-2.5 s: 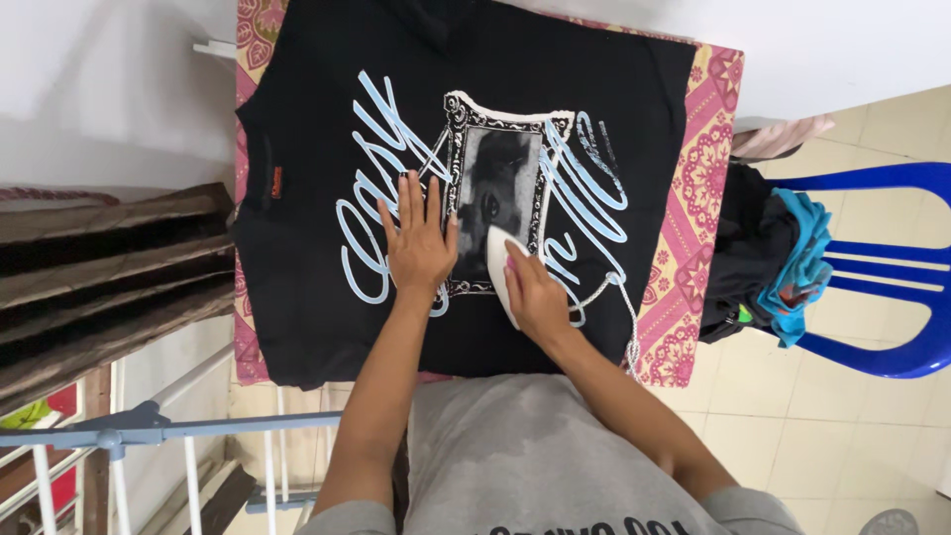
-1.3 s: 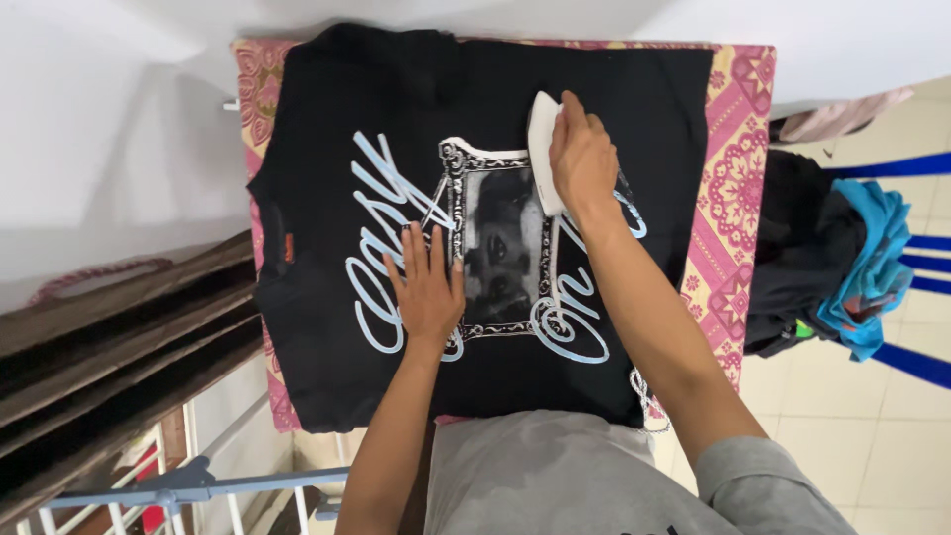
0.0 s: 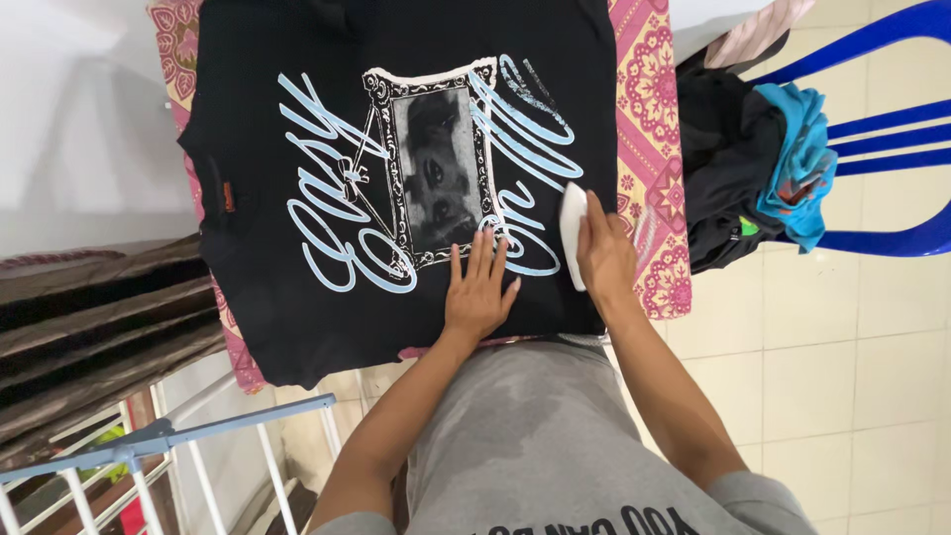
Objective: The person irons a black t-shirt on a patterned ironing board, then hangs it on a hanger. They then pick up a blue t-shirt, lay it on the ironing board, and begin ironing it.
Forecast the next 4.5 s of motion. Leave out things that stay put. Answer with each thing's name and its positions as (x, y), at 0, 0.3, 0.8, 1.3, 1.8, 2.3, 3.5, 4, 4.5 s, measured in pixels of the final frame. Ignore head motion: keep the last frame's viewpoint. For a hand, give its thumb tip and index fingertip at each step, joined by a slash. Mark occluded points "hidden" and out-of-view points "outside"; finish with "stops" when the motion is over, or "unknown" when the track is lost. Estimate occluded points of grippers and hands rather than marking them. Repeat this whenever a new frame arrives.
white and pink iron: (581, 236) (582, 251) (467, 186) (464, 97) (499, 15) (563, 2) (588, 27) (577, 174) (567, 237)
left hand: (518, 281)/(501, 238) (537, 314)/(528, 266) (434, 191)/(415, 151) (436, 129)/(413, 85) (435, 113)/(411, 75) (437, 114)/(413, 77) (435, 122)/(413, 82) (466, 178)/(430, 142) (524, 309)/(512, 267)
right hand: (585, 220)/(591, 193) (585, 235)/(591, 209) (469, 174)/(470, 148) (462, 74)/(467, 54) outside outside outside (580, 151)/(587, 133) (570, 213)/(580, 199)

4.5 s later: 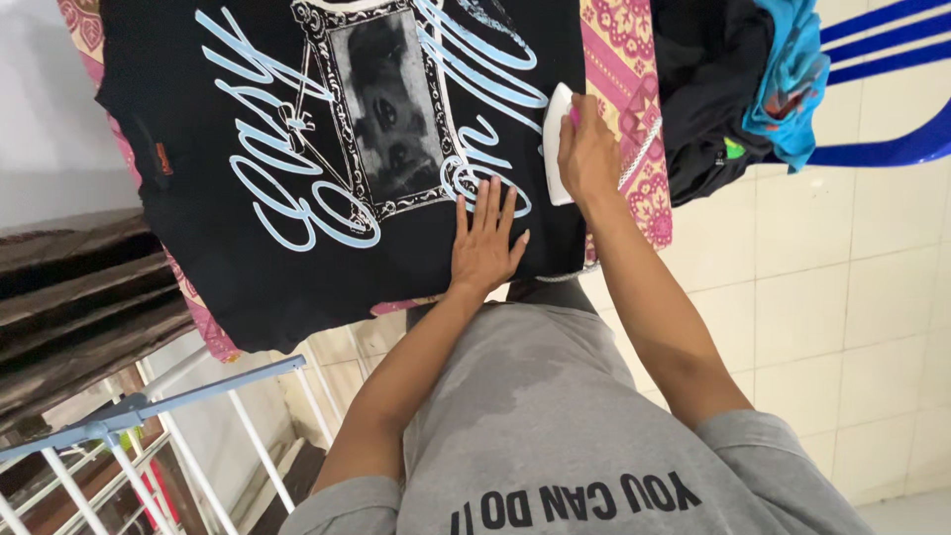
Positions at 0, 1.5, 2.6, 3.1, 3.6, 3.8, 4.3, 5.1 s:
white and pink iron: (566, 144) (577, 214) (525, 210) (506, 218) (480, 233) (459, 213) (409, 230) (322, 231)
left hand: (526, 233)/(510, 188) (540, 300)/(531, 258) (460, 273)/(429, 236) (458, 275)/(430, 237) (450, 284)/(395, 241) (443, 283)/(379, 250) (426, 281)/(366, 261) (420, 282)/(375, 260)
right hand: (567, 117)/(577, 100) (569, 194)/(573, 175) (511, 210)/(520, 184) (493, 214)/(492, 188) (464, 229)/(463, 203) (441, 217)/(444, 189) (395, 234)/(391, 208) (310, 232)/(305, 204)

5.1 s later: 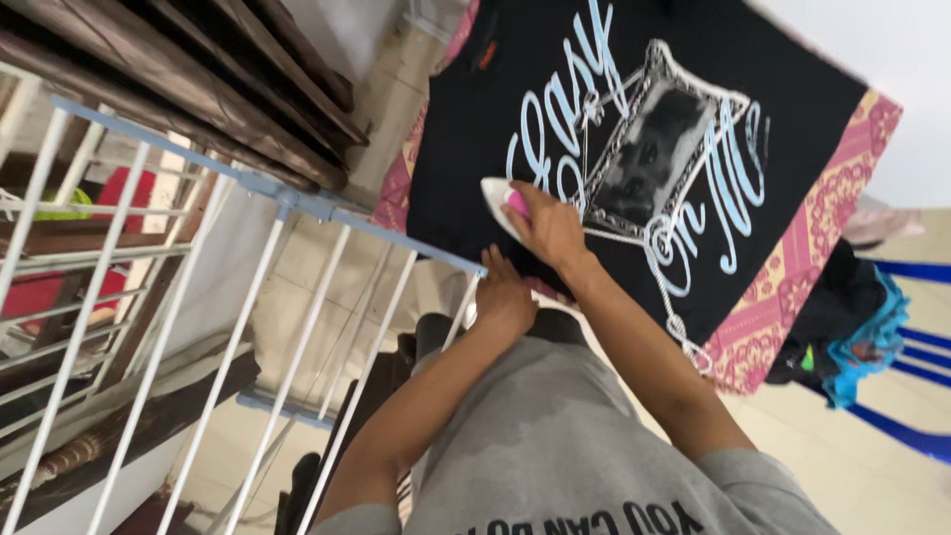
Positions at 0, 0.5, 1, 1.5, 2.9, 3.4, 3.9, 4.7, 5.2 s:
white and pink iron: (513, 211) (453, 180) (427, 166) (449, 154) (684, 274) (746, 325) (737, 327) (757, 299) (738, 294)
left hand: (529, 298)/(503, 257) (418, 193)/(410, 184) (422, 200)/(417, 191) (425, 203)/(413, 199) (556, 293)/(566, 246) (663, 297)/(668, 253) (691, 301)/(694, 261) (691, 297)/(697, 259) (683, 263)/(682, 238)
right hand: (506, 205)/(516, 183) (450, 183)/(453, 164) (426, 166)/(431, 150) (442, 141)/(454, 128) (694, 260)/(711, 257) (763, 312)/(781, 306) (743, 317)/(756, 306) (766, 288)/(774, 278) (745, 281)/(757, 274)

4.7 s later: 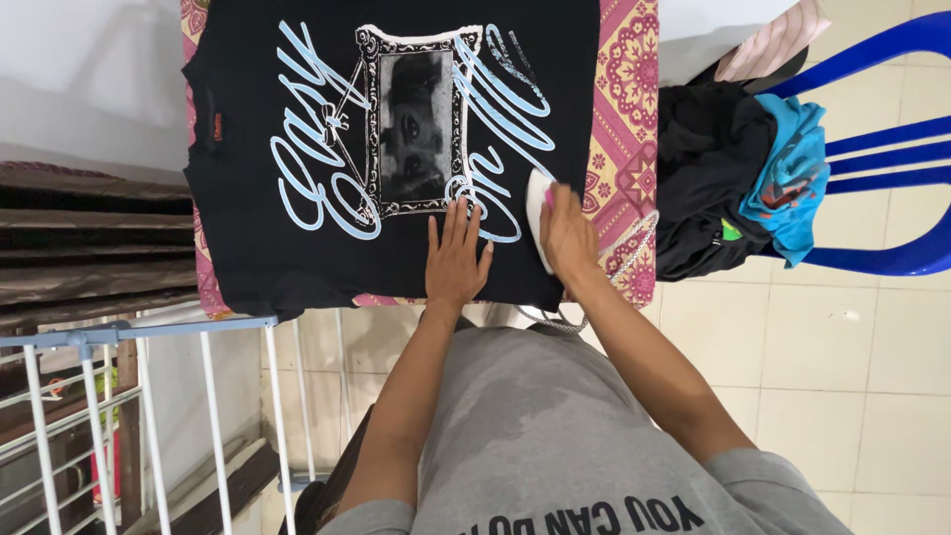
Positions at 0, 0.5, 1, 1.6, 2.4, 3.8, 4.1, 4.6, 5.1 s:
white and pink iron: (547, 217) (520, 222) (496, 207) (470, 171) (459, 159) (489, 128) (460, 54) (463, 77) (464, 10)
left hand: (489, 242)/(474, 204) (467, 214)/(462, 189) (453, 186)/(438, 146) (446, 180)/(432, 141) (443, 182)/(428, 141) (435, 97)/(424, 57) (434, 96)/(423, 58) (434, 94)/(423, 54) (427, 74)/(420, 52)
right hand: (546, 203)/(554, 189) (518, 207)/(531, 194) (496, 192)/(509, 177) (468, 157)/(480, 144) (457, 146)/(467, 135) (490, 113)/(503, 103) (456, 43)/(467, 29) (463, 65)/(473, 54) outside

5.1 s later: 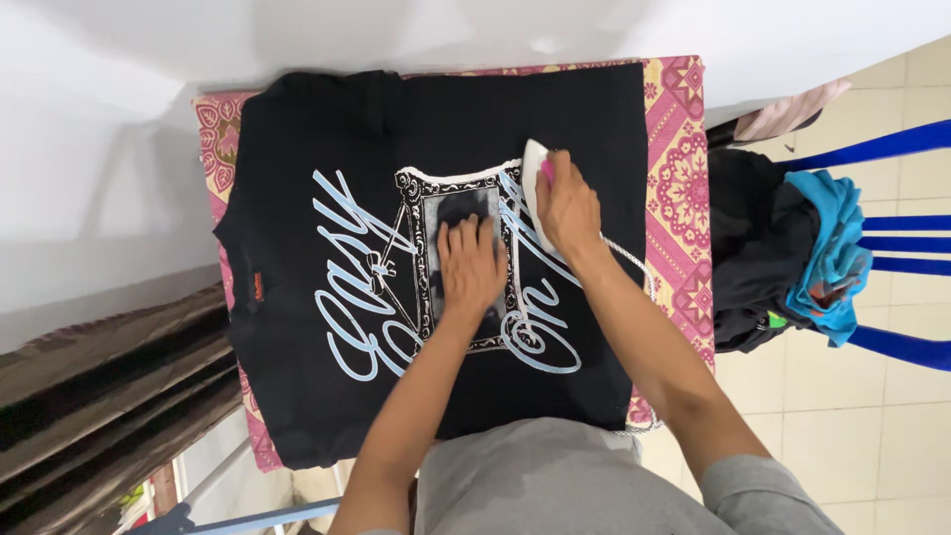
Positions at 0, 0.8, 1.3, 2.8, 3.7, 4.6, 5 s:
white and pink iron: (542, 189) (551, 139) (566, 135) (618, 162) (623, 293) (620, 381) (624, 361)
left hand: (500, 243)/(489, 216) (519, 146)/(504, 104) (518, 141)/(503, 101) (525, 154)/(500, 112) (571, 347)/(560, 307) (571, 387)/(559, 345) (569, 387)/(560, 347)
right hand: (540, 173)/(551, 160) (553, 118)/(561, 105) (572, 114)/(581, 102) (626, 133)/(637, 125) (628, 273)/(639, 264) (623, 363)/(635, 353) (626, 340)/(639, 329)

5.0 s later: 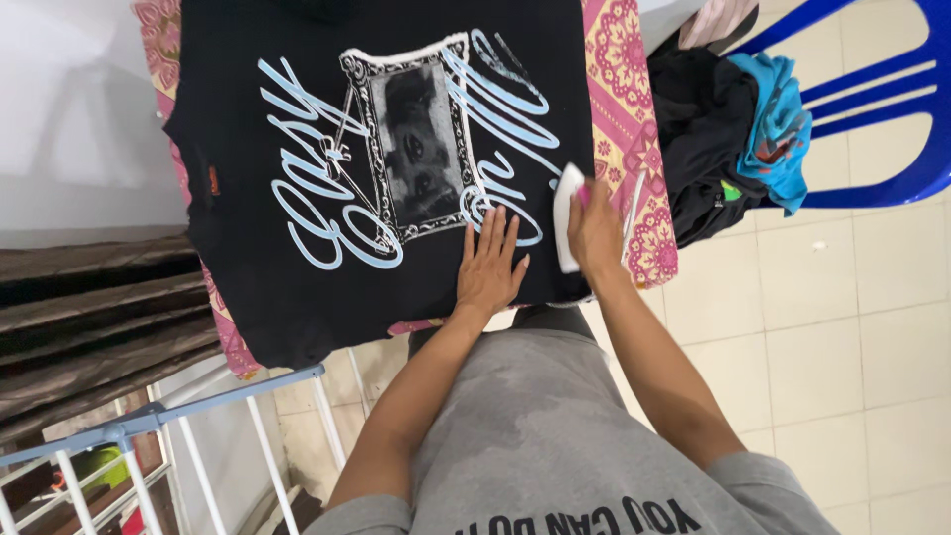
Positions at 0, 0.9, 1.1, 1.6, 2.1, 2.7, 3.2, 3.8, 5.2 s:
white and pink iron: (575, 215) (559, 231) (547, 193) (525, 214) (511, 218) (576, 198) (671, 112) (688, 119) (670, 142)
black printed t-shirt: (386, 153) (386, 153) (386, 153) (386, 153) (386, 153) (386, 153) (386, 153) (386, 153) (432, 161)
left hand: (527, 257)/(514, 215) (512, 248)/(487, 210) (512, 252)/(486, 212) (504, 254)/(485, 215) (506, 250)/(483, 212) (509, 252)/(483, 214) (510, 252)/(484, 217) (511, 248)/(482, 219) (239, 169)/(218, 161)
right hand: (575, 191)/(588, 180) (558, 213)/(569, 201) (547, 171)/(559, 159) (525, 195)/(536, 184) (511, 203)/(518, 190) (579, 173)/(593, 156) (683, 108)/(680, 110) (665, 160)/(669, 151) (628, 227)/(644, 206)

